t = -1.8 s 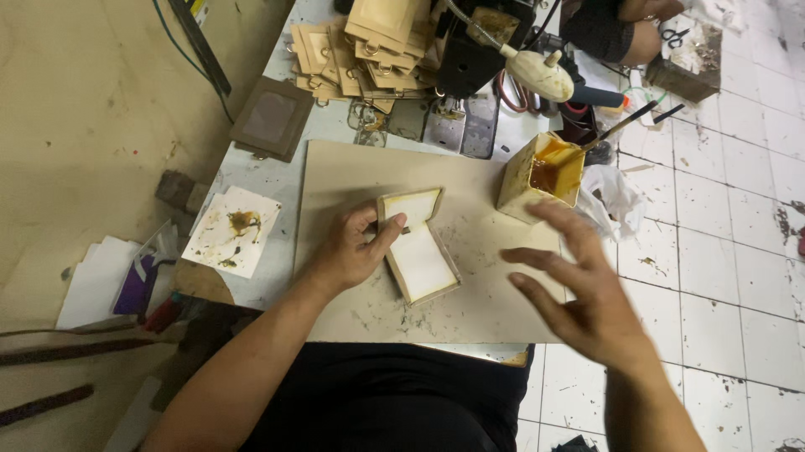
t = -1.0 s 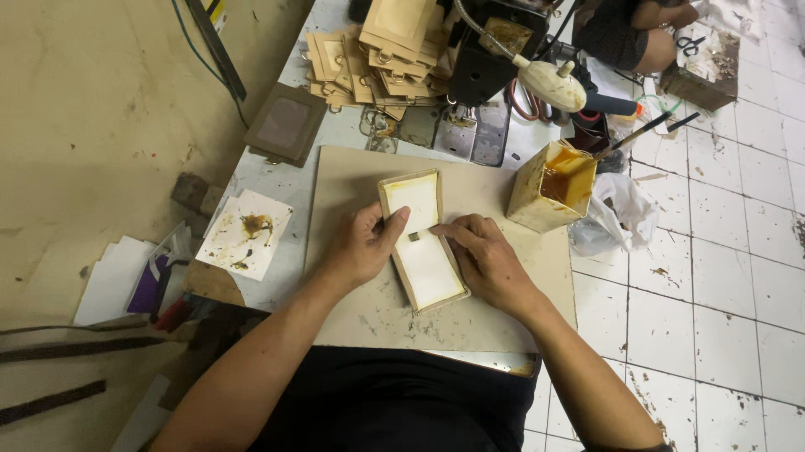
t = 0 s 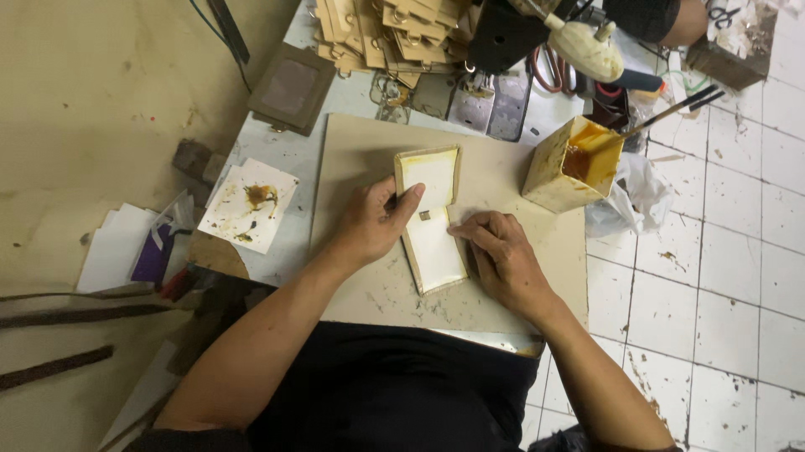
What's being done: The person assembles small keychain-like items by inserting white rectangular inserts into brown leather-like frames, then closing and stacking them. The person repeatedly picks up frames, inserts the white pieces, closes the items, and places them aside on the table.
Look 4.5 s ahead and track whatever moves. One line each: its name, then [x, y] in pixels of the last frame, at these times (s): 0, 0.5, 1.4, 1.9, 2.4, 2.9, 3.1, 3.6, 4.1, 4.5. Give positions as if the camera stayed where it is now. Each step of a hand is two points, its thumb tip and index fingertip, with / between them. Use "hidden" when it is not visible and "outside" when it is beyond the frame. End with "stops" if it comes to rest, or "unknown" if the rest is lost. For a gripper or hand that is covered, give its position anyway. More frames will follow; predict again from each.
tan leather card holder: [431, 218] [431, 216] [431, 218] [431, 218] [433, 223] [451, 268] [447, 280] [555, 313] [633, 340] [578, 260]
left hand: [425, 182]/[408, 210] [425, 185]/[410, 213] [426, 190]/[411, 212] [419, 196]/[424, 194] [426, 191]/[412, 212] [439, 238]/[424, 246] [445, 249]/[444, 249] [430, 258]/[437, 239] [427, 250]/[431, 235] [421, 250]/[423, 236]
right hand: [474, 237]/[450, 230] [486, 278]/[461, 265] [446, 313]/[437, 283] [432, 318]/[419, 291] [474, 290]/[524, 236] [503, 254]/[585, 176] [485, 269]/[544, 173] [607, 291]/[660, 220] [637, 349]/[652, 350] [585, 282]/[597, 289]

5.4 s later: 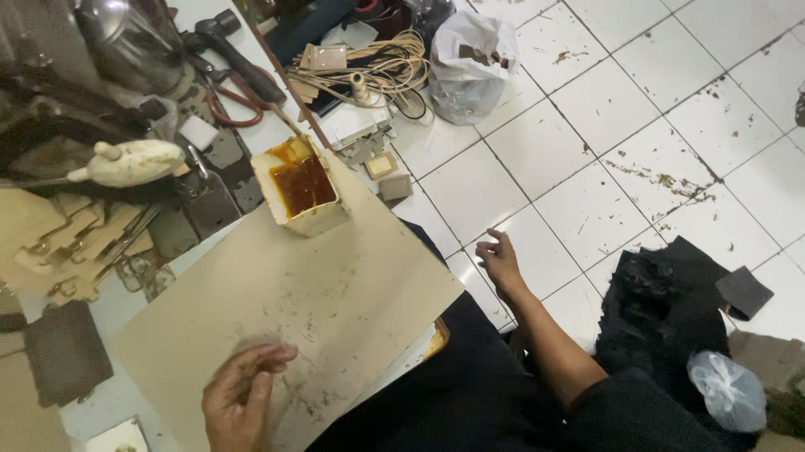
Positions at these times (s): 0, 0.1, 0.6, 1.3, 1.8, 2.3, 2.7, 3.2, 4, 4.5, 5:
dark brown leather card holder: [67, 352] [67, 352] [67, 352] [55, 333] [234, 364] [267, 375] [266, 372] [258, 375] [265, 362] [257, 348] [270, 355]
left hand: [265, 369]/[274, 350] [268, 360]/[281, 350] [228, 377]/[243, 388] [90, 334]/[32, 348] [265, 379]/[206, 353] [295, 419]/[266, 373] [306, 400]/[286, 372] [281, 398]/[286, 382] [287, 398]/[279, 385] [204, 351]/[220, 354] [241, 347]/[241, 369]
right hand: [478, 248]/[486, 232] [476, 235]/[485, 213] [344, 321]/[334, 289] [329, 334]/[317, 310] [320, 372]/[294, 325] [311, 367]/[254, 358] [301, 406]/[247, 385] [288, 406]/[239, 379] [317, 360]/[250, 305] [297, 371]/[262, 281] [310, 241]/[280, 159]

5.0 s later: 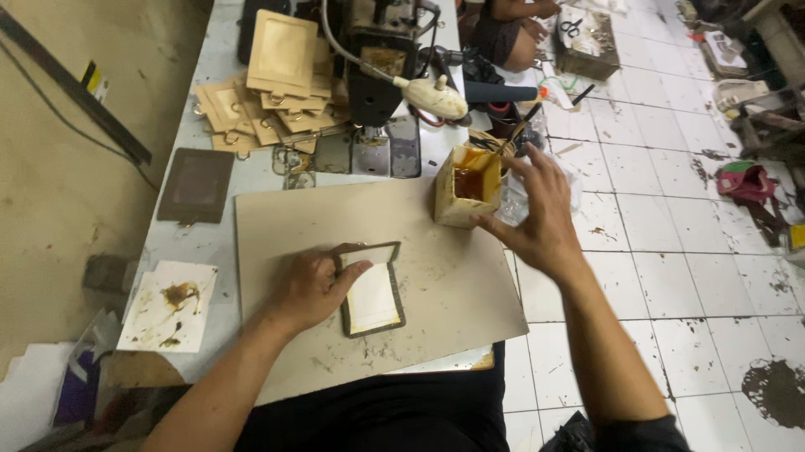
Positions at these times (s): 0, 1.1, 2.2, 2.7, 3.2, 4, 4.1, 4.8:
dark brown leather card holder: [371, 289] [365, 277] [359, 267] [362, 274] [366, 276] [356, 280] stops
left hand: [366, 266]/[339, 285] [365, 244]/[326, 268] [355, 232]/[334, 267] [353, 242]/[334, 274] [356, 243]/[333, 280] stops
right hand: [475, 224]/[505, 161] [469, 287]/[458, 259] [373, 316]/[339, 303] [385, 341]/[361, 333] [410, 283]/[384, 265] [382, 341]/[351, 337] [372, 335]/[342, 336] [419, 328]/[392, 327]

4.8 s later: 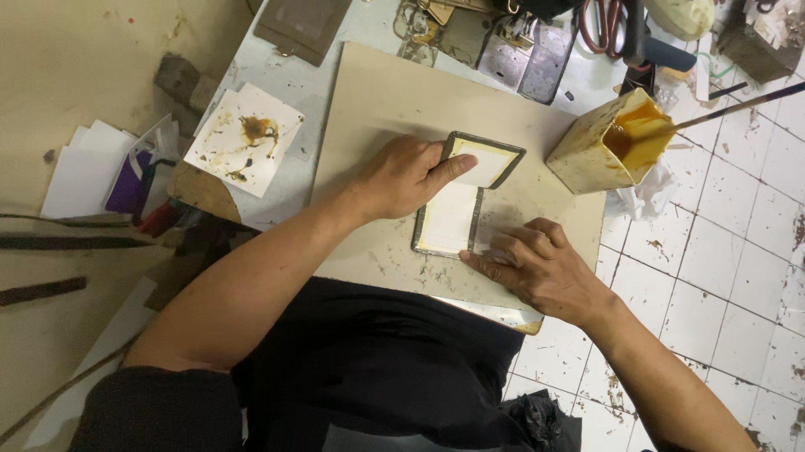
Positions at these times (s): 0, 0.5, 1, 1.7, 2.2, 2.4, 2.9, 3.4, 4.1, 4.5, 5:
dark brown leather card holder: [458, 192] [463, 192] [474, 204] [546, 125] [475, 203] [475, 212] [486, 214] [485, 215] [476, 202] [477, 185] [477, 198]
left hand: [474, 157]/[430, 182] [480, 155]/[435, 177] [474, 162]/[430, 181] [488, 229]/[440, 99] [474, 187]/[487, 169] [480, 203]/[491, 191] [476, 216]/[493, 198] [475, 215]/[496, 198] [495, 178]/[444, 186] [495, 167]/[444, 176] [493, 170]/[447, 183]
right hand: [497, 270]/[466, 256] [469, 229]/[463, 222] [518, 230]/[509, 184] [589, 129]/[696, 56] [484, 228]/[544, 189] [514, 248]/[589, 194] [587, 173]/[654, 105] [587, 180]/[607, 130] [498, 252]/[487, 229] [464, 222]/[445, 187] [459, 261]/[434, 237]

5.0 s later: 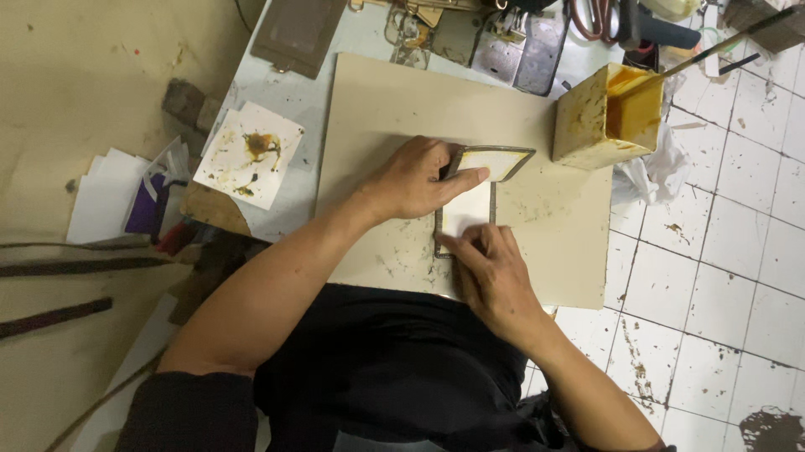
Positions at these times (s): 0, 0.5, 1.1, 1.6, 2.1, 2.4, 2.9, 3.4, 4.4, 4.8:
dark brown leather card holder: [474, 198] [474, 203] [480, 204] [476, 204] [473, 203] [474, 206] [481, 219] [709, 317] [547, 220] hidden
left hand: [487, 170]/[444, 186] [481, 173]/[435, 190] [484, 172]/[442, 195] [483, 170]/[444, 192] [478, 173]/[437, 191] [481, 172]/[435, 191] [491, 191]/[482, 184] [516, 266]/[547, 215] [365, 168]/[363, 148] [367, 162]/[366, 163]
right hand: [463, 262]/[436, 239] [521, 224]/[499, 205] [514, 212]/[494, 190] [511, 283]/[492, 258] [456, 279]/[428, 259] [503, 232]/[480, 209] [518, 244]/[523, 213] [724, 318]/outside [558, 248]/[577, 236] [642, 274]/[674, 259]

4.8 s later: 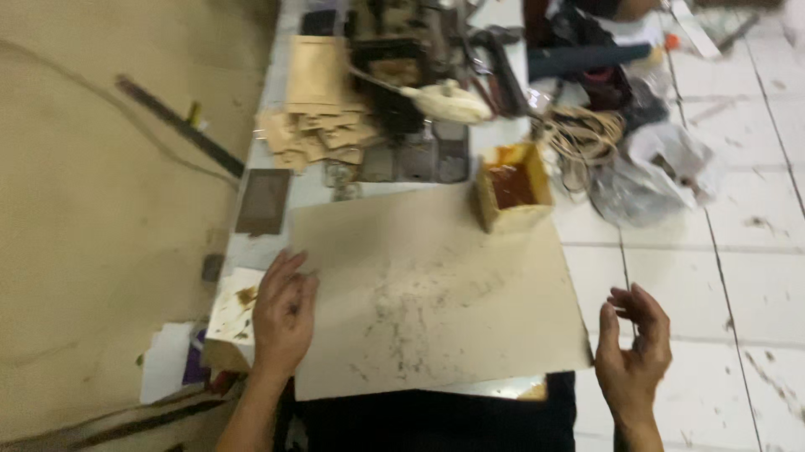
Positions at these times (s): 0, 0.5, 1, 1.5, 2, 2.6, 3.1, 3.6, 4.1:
dark brown leather card holder: [263, 201] [259, 177] [353, 292] [390, 310] [385, 313] [380, 316] [380, 317] [365, 310] [360, 300]
left hand: [311, 283]/[315, 281] [291, 180]/[244, 169] [358, 321]/[373, 264] [423, 374]/[395, 302] [408, 363]/[399, 310] [399, 370]/[397, 324] [389, 367]/[403, 330] [361, 344]/[381, 315] [359, 333]/[379, 301]
right hand: [612, 310]/[635, 288] [455, 305]/[465, 262] [462, 305]/[476, 260] [427, 325]/[428, 277] [432, 328]/[430, 283] [423, 342]/[429, 292] [415, 345]/[430, 289] [387, 329]/[410, 274] [381, 322]/[394, 264]

